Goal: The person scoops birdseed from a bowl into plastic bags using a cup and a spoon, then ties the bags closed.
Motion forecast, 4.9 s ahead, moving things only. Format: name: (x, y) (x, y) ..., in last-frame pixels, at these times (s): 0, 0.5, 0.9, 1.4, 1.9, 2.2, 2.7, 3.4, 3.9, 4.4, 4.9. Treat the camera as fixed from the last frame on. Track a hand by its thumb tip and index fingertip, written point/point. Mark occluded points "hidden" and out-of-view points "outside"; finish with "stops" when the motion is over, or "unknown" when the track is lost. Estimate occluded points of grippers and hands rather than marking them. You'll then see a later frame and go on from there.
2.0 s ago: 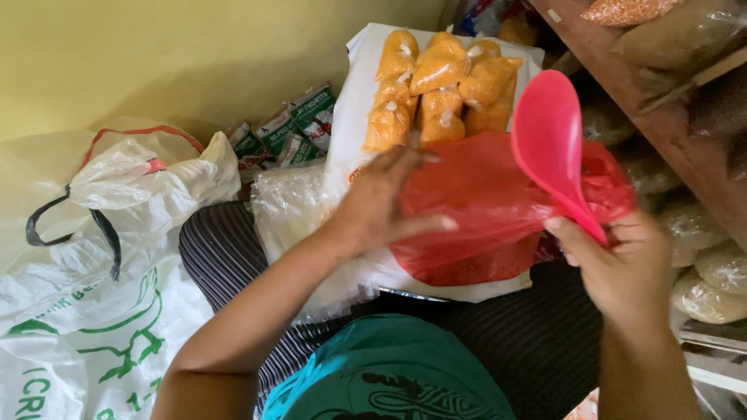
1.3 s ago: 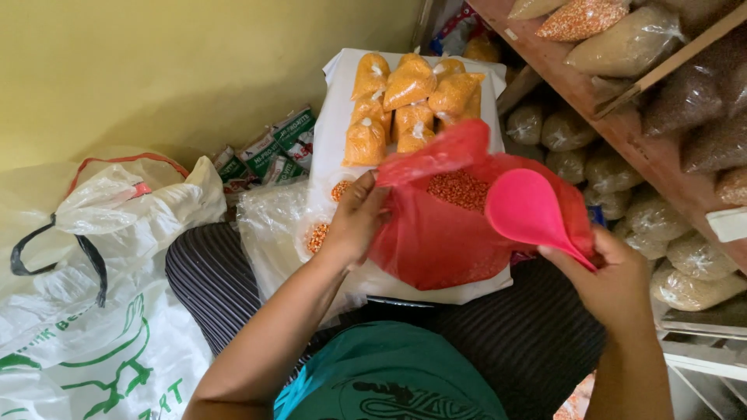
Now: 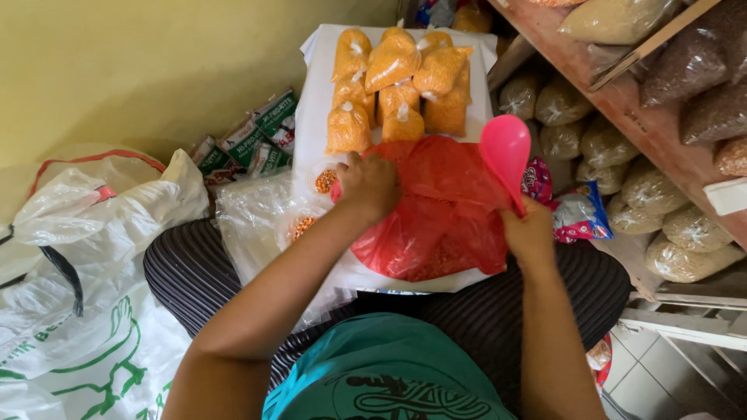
pink plastic spoon: (508, 160) (531, 141) (554, 136) (465, 79) (415, 231) (436, 192) (446, 179) (458, 183) (462, 169) (456, 175) (467, 177)
small clear plastic cup: (326, 182) (326, 182) (326, 182) (326, 182) (325, 181) (325, 179) (364, 171) (421, 196) stops
left hand: (408, 191)/(391, 181) (401, 145)/(401, 142) (382, 118)/(378, 120) (427, 275)/(425, 268) (329, 200)/(310, 148) (333, 199)/(317, 156) (376, 208)/(356, 139) (434, 214)/(411, 176) (429, 221)/(413, 174) (430, 222)/(413, 174) (428, 222)/(409, 179)
right hand: (499, 205)/(499, 198) (510, 195)/(509, 190) (534, 177)/(536, 180) (485, 137)/(496, 128) (478, 251)/(467, 232) (496, 222)/(493, 205) (479, 203)/(489, 200) (501, 211)/(494, 197) (494, 195)/(491, 178) (508, 202)/(496, 189) (504, 196)/(494, 188)

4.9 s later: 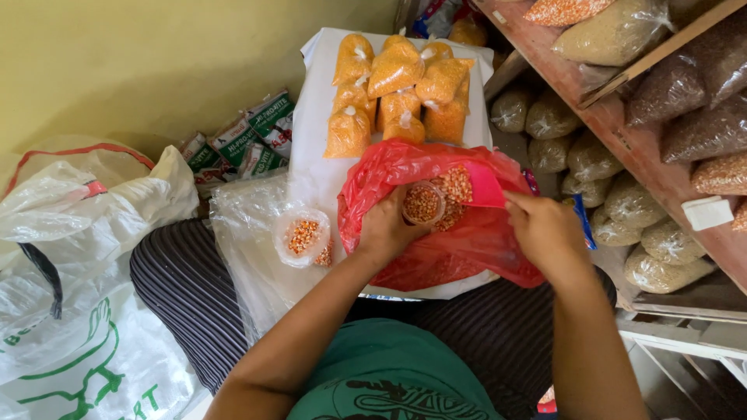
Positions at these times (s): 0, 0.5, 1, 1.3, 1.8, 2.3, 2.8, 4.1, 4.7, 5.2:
pink plastic spoon: (482, 188) (474, 194) (472, 194) (479, 193) (476, 196) (447, 205) stops
small clear plastic cup: (423, 204) (423, 203) (423, 202) (423, 199) (422, 199) (435, 209) (352, 234) (295, 239) (309, 234) (369, 224)
left hand: (431, 229)/(413, 187) (433, 229)/(410, 182) (431, 228)/(412, 183) (433, 224)/(405, 185) (433, 225)/(409, 182) (450, 246)/(427, 186) (289, 216)/(294, 220) (271, 247)/(283, 211) (289, 241)/(297, 210) (371, 261)/(349, 194)
right hand: (508, 207)/(497, 199) (495, 209)/(487, 208) (493, 211)/(487, 210) (507, 229)/(502, 205) (490, 232)/(493, 207) (429, 238)/(447, 181) (342, 275)/(353, 203) (313, 261)/(288, 214) (324, 254)/(291, 198) (363, 257)/(388, 193)

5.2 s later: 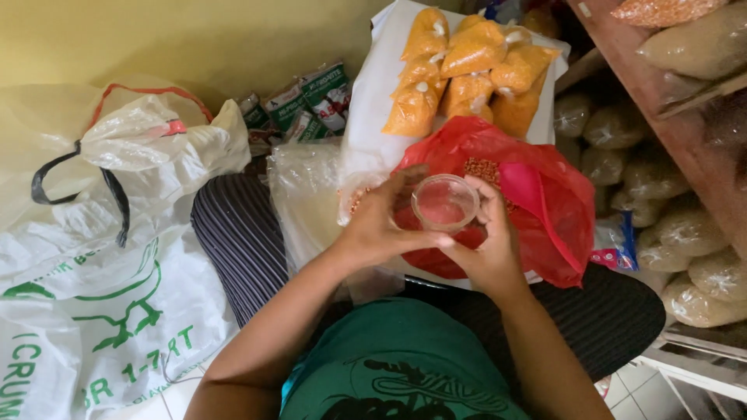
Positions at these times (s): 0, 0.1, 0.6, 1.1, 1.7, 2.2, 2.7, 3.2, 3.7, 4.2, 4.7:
pink plastic spoon: (531, 198) (531, 198) (527, 184) (546, 206) (551, 191) (545, 194) (527, 196) (548, 196) (545, 194) (539, 192) (527, 196)
small clear plastic cup: (445, 204) (455, 208) (475, 203) (473, 220) (478, 192) stops
left hand: (447, 241)/(428, 171) (477, 246)/(459, 174) (497, 232)/(467, 177) (509, 263)/(473, 177) (489, 219)/(467, 171) (482, 225)/(467, 174) (481, 222)/(468, 177) (482, 220)/(467, 174) stops
right hand: (431, 237)/(467, 177) (450, 242)/(480, 182) (538, 176)/(540, 163) (574, 229)/(571, 237) (570, 222)/(569, 211) (561, 209)/(554, 207) (540, 214)/(536, 217) (567, 220)/(565, 216) (564, 218)/(557, 207) (551, 211)/(547, 206) (545, 217)/(542, 212)

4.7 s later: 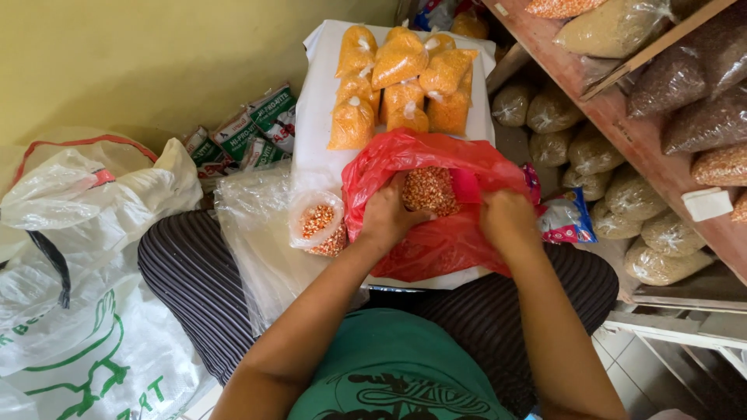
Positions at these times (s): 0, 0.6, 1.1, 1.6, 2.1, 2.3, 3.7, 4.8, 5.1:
pink plastic spoon: (467, 188) (459, 190) (452, 196) (451, 195) (451, 195) (451, 195) (451, 195) (451, 195) (467, 191)
small clear plastic cup: (423, 190) (421, 190) (417, 192) (431, 196) (427, 207) (381, 214) (314, 224) (398, 205) (422, 208)
left hand: (430, 218)/(409, 171) (434, 215)/(394, 164) (434, 217)/(397, 166) (446, 226)/(427, 174) (345, 181)/(337, 177) (308, 196)/(313, 200) (290, 228)/(300, 195) (406, 243)/(382, 181) (439, 234)/(410, 184)
right hand: (491, 205)/(489, 201) (479, 229)/(479, 204) (478, 231)/(474, 209) (439, 230)/(460, 176) (407, 240)/(429, 177) (369, 253)/(385, 182) (329, 245)/(301, 191) (393, 239)/(420, 177) (473, 216)/(481, 195)

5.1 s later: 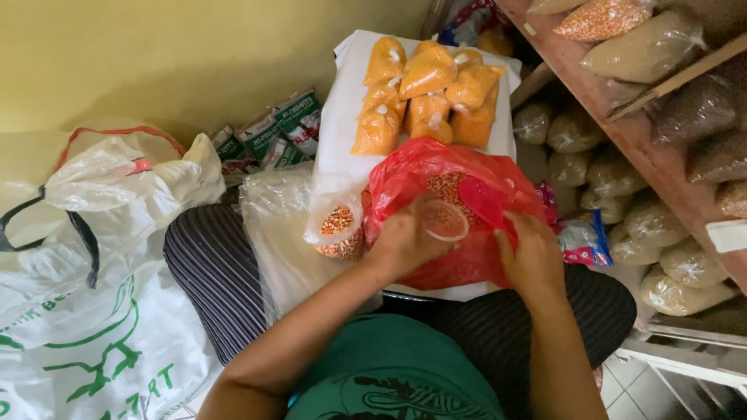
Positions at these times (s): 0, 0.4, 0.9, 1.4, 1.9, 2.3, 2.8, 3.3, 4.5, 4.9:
pink plastic spoon: (488, 208) (492, 227) (501, 207) (482, 200) (505, 209) (495, 202) (485, 200) (494, 205) (458, 205) (478, 208)
small clear plastic cup: (442, 222) (444, 239) (444, 212) (444, 211) (443, 211) (444, 209) (442, 209) (442, 209) (438, 213) (440, 206)
left hand: (458, 248)/(432, 197) (454, 262)/(439, 216) (449, 233)/(432, 187) (445, 234)/(431, 185) (446, 234)/(427, 187) (445, 235)/(426, 187) (445, 234)/(427, 187) (446, 234)/(428, 187) (454, 231)/(427, 183) (447, 232)/(424, 186)
right hand: (491, 233)/(501, 213) (516, 243)/(515, 246) (522, 230)/(519, 222) (493, 216)/(492, 214) (522, 229)/(522, 224) (516, 223)/(517, 216) (501, 216)/(498, 209) (510, 226)/(509, 221) (488, 238)/(484, 220) (498, 242)/(497, 228)

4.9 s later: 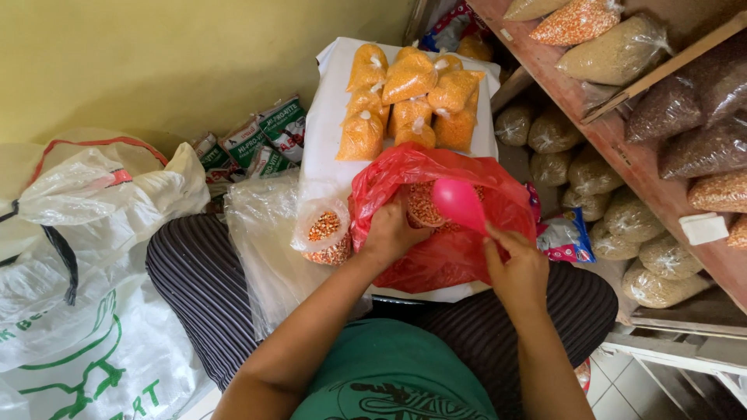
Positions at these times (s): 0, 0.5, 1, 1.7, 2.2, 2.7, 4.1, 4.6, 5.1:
pink plastic spoon: (463, 208) (479, 211) (479, 211) (479, 211) (479, 211) (479, 211) (479, 211) (479, 211) hidden
small clear plastic cup: (426, 207) (445, 220) (386, 228) (319, 236) (299, 238) (320, 225) hidden (414, 245) hidden
small clear bag of corn kernels: (324, 232) (324, 232) (330, 234) (324, 244) (313, 245) (317, 241) (328, 232) (317, 242) (358, 296)
left hand: (433, 233)/(410, 187) (451, 249)/(437, 199) (325, 216)/(325, 213) (291, 245)/(308, 212) (282, 243)/(293, 209) (282, 243)/(296, 210) (274, 220)/(298, 213) (273, 240)/(263, 187) (374, 351)/(399, 313)
right hand: (483, 241)/(482, 227) (441, 248)/(461, 197) (373, 265)/(394, 200) (325, 266)/(319, 211) (317, 260)/(297, 207) (333, 254)/(326, 202) (360, 204)/(362, 194) (306, 225)/(292, 231) (313, 227)/(313, 236)

